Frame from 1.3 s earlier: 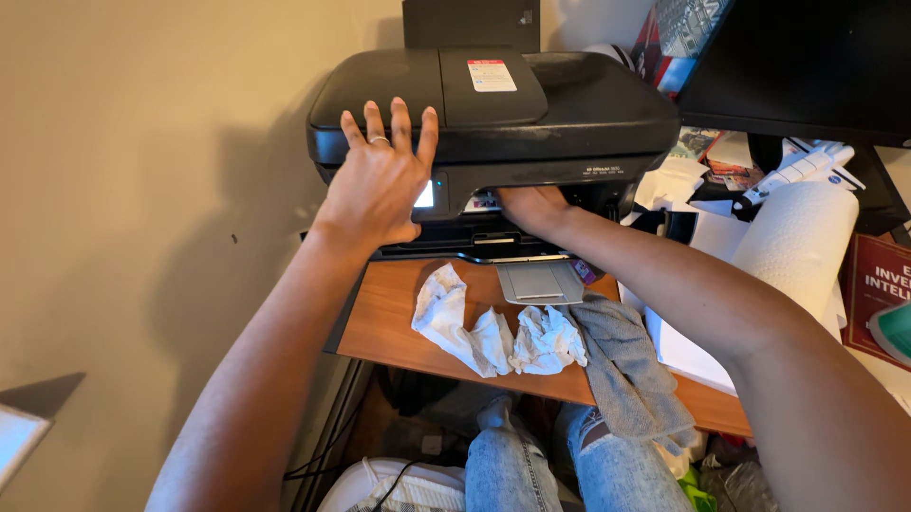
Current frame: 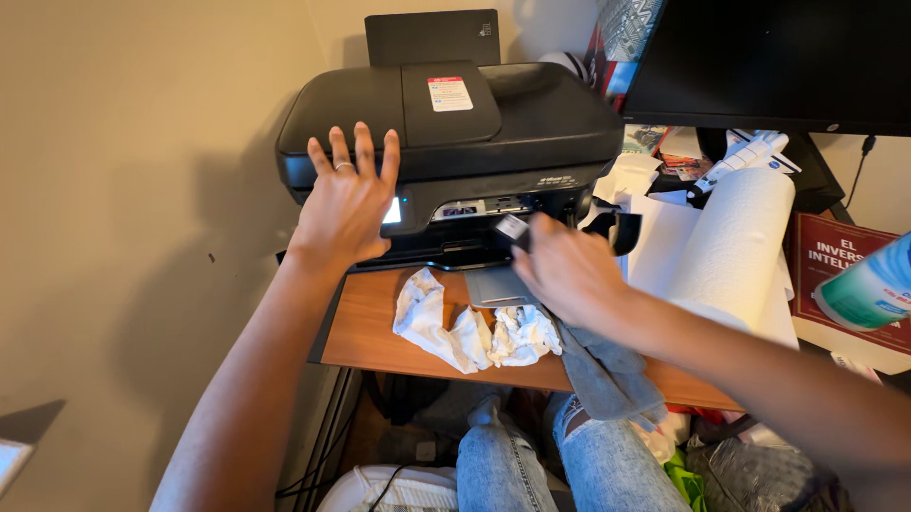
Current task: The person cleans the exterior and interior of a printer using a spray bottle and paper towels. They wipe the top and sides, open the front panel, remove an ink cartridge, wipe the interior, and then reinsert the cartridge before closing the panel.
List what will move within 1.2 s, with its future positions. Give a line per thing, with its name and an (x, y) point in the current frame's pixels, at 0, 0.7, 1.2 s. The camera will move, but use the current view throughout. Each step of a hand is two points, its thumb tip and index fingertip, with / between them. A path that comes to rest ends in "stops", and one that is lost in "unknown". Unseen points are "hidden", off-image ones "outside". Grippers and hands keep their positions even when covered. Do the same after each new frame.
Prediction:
black printer: (448, 156) (452, 146) (459, 135)
black ink cartridge: (512, 232) (641, 318) (628, 329)
left hand: (374, 245)/(387, 133) (371, 250)/(388, 155) (382, 245)/(389, 140)
right hand: (521, 254)/(548, 249) (661, 340)/(652, 328) (663, 352)/(638, 328)

